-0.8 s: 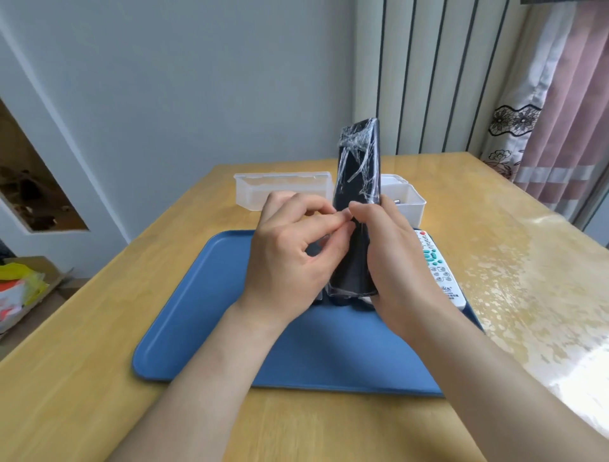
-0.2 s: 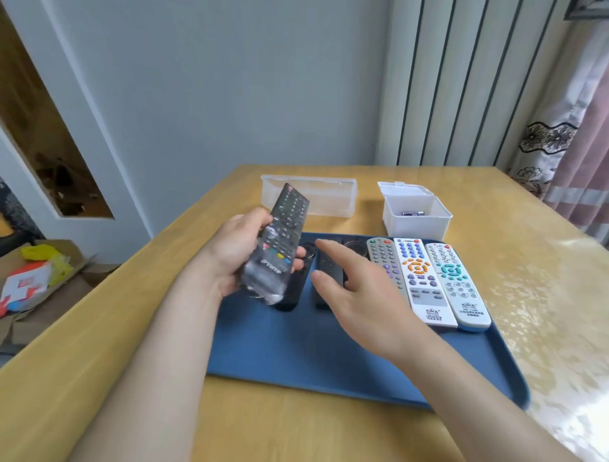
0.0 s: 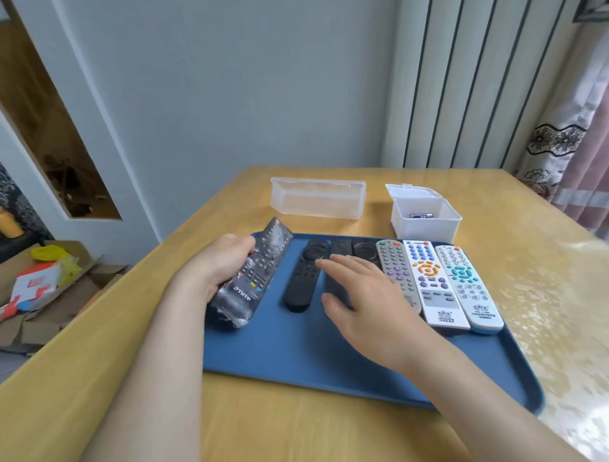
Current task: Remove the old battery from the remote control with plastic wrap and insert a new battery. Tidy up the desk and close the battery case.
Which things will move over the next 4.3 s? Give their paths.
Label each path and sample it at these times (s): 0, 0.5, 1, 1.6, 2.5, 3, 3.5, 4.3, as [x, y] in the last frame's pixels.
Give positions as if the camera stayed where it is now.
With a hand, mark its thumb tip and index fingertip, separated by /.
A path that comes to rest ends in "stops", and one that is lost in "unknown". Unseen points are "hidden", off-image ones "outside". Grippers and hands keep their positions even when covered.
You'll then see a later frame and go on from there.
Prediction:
black remote in plastic wrap: [253, 271] [281, 289] [289, 262] stops
slim black remote with round pad and small buttons: [305, 275] [315, 267] [318, 257] stops
left hand: [257, 244]/[263, 260] [263, 258]/[288, 249] [260, 159]/[270, 167] [270, 204]/[283, 171] [297, 168]/[307, 170] [300, 218]/[312, 199] [395, 180]/[396, 173] [433, 219]/[425, 208]
right hand: [323, 289]/[313, 253] [311, 297]/[307, 290] [372, 164]/[372, 182] [364, 182]/[365, 162] [326, 209]/[330, 194] [362, 240]/[345, 222] [452, 181]/[448, 186] [433, 209]/[438, 197]

